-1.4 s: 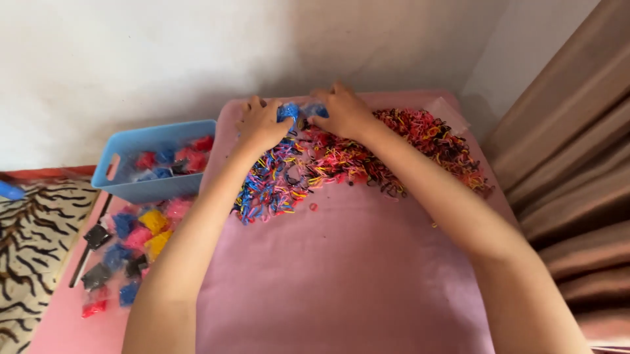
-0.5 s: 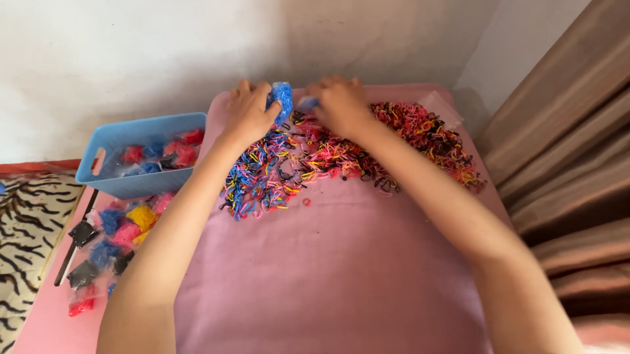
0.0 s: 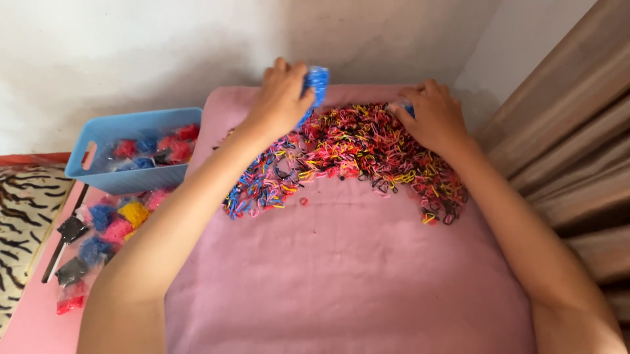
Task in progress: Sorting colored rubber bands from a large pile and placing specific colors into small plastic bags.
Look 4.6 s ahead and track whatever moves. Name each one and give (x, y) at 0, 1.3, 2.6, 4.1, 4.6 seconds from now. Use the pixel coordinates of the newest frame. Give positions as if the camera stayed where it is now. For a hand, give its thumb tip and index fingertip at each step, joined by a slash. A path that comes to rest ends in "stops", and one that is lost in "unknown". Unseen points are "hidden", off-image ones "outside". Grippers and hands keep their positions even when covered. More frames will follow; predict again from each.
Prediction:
larger bag of blue rubber bands: (314, 88) (382, 112) (355, 111) (333, 97) (174, 114)
smaller bag of blue rubber bands: (405, 108) (400, 106) (386, 97) (177, 85) (129, 145)
left hand: (311, 93)/(307, 78) (370, 108)/(382, 97) (297, 154)/(289, 117) (188, 94)/(178, 67) (72, 80)/(69, 59)
right hand: (392, 107)/(400, 95) (415, 84)/(408, 75) (354, 124)/(372, 99) (332, 104)/(326, 89) (144, 80)/(137, 56)

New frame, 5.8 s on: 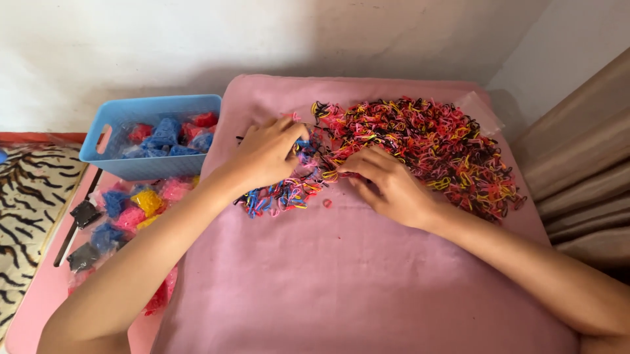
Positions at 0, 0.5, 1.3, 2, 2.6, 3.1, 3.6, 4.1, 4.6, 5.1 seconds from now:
blue rubber band: hidden hidden hidden (352, 164) (370, 203) (371, 206) hidden hidden hidden hidden
left hand: (294, 157)/(302, 141) (314, 173)/(307, 161) (348, 171)/(346, 168) (343, 168)/(346, 163) (343, 165)/(347, 160) (337, 163)/(342, 158) (343, 167)/(344, 164) (347, 174)/(346, 172) (346, 169)/(346, 165) (350, 170)/(350, 167)
right hand: (351, 179)/(340, 173) (354, 181)/(347, 179) (360, 172)/(355, 158) (370, 160)/(361, 152) (369, 162)/(361, 161) (369, 199)/(367, 196) (368, 180)/(363, 176) (360, 172)/(353, 169) (365, 166)/(357, 155) (367, 169)/(364, 165)

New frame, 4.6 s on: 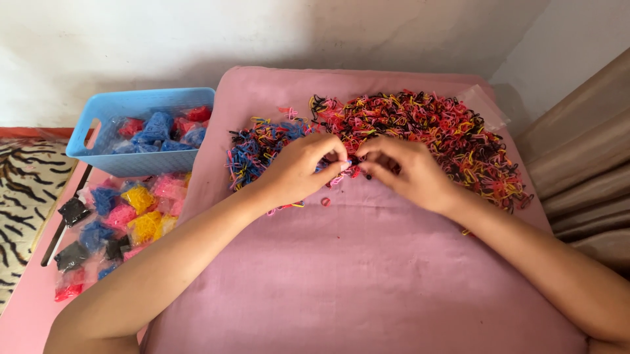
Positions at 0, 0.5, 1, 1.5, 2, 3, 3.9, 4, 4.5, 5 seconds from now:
blue rubber band: hidden (352, 165) (354, 215) (349, 246) stops
left hand: (343, 166)/(344, 162) (347, 167)/(348, 164) (335, 158)/(338, 151) (328, 155)/(327, 151) (327, 174)/(324, 170) (340, 175)/(337, 173) (335, 184)/(326, 164) (333, 181)/(329, 166) (339, 173)/(334, 172) (318, 161)/(321, 148)
right hand: (363, 163)/(355, 151) (365, 165)/(362, 162) (368, 203)/(355, 205) (363, 176)/(346, 175) (354, 175)/(347, 167) (350, 175)/(352, 165) (365, 155)/(363, 151) (364, 158)/(359, 154) (354, 172)/(349, 168) (360, 170)/(351, 166)

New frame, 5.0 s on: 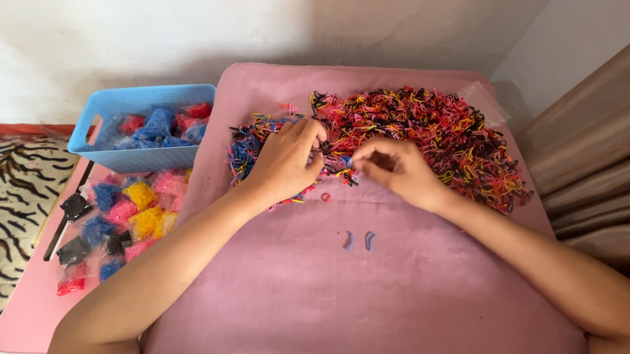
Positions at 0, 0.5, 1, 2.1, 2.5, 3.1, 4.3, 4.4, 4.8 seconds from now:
blue rubber band: (348, 162) (349, 233) stops
blue rubber band: hidden hidden (335, 161) (321, 250) stops
left hand: (317, 156)/(320, 143) (308, 170)/(306, 164) (323, 164)/(321, 160) (317, 144)/(312, 121) (309, 131)/(311, 124) (320, 140)/(322, 131) (344, 157)/(347, 154) (343, 159)/(347, 157) (327, 140)/(329, 136)
right hand: (359, 165)/(350, 161) (352, 195)/(341, 196) (350, 175)/(344, 154) (351, 175)/(339, 148) (354, 164)/(343, 145) (358, 161)/(346, 146) (360, 160)/(356, 142) (354, 165)/(353, 156) (362, 157)/(358, 155)

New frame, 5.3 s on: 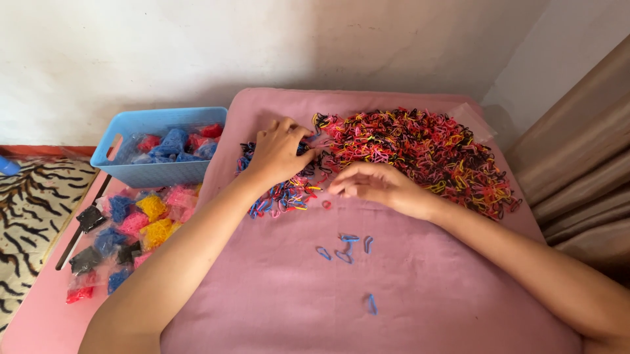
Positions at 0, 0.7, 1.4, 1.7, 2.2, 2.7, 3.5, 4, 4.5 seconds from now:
blue rubber band: hidden hidden (350, 180) (346, 182) (343, 177) (348, 176) (323, 238) stops
left hand: (316, 151)/(309, 137) (326, 154)/(328, 152) (337, 170)/(339, 166) (336, 172)/(336, 167) (333, 171)/(331, 169) (339, 170)/(336, 169) (328, 182)/(329, 157) (340, 176)/(339, 171) (336, 173)/(335, 169)
right hand: (348, 191)/(331, 184) (355, 171)/(346, 162) (349, 179)/(345, 171) (351, 179)/(349, 174) (353, 187)/(354, 180) (357, 185)/(350, 168) (350, 195)/(337, 187) (349, 180)/(345, 169) (363, 159)/(358, 156)

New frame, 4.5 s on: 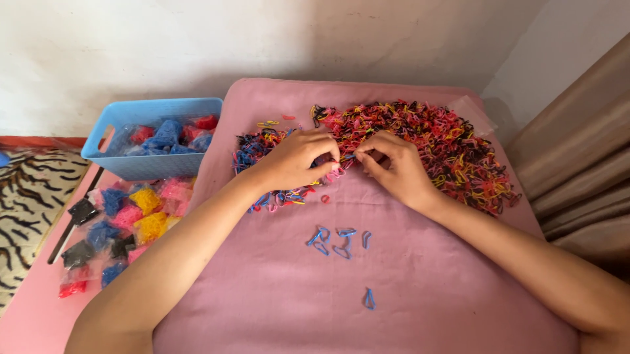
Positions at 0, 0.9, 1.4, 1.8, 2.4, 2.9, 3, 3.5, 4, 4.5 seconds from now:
left hand: (334, 167)/(333, 164) (316, 178)/(323, 166) (327, 182)/(329, 161) (321, 178)/(321, 169) (326, 186)/(325, 165) (322, 172)/(322, 169) (324, 169)/(323, 166) (333, 170)/(331, 168) (331, 169)/(331, 164) (316, 168)/(312, 152)
right hand: (362, 153)/(356, 150) (346, 173)/(337, 153) (344, 178)/(346, 173) (345, 180)/(349, 174) (352, 169)/(350, 162) (350, 184)/(352, 180) (348, 188)/(351, 181) (352, 175)/(352, 158) (356, 172)/(354, 165) (344, 194)/(332, 194)

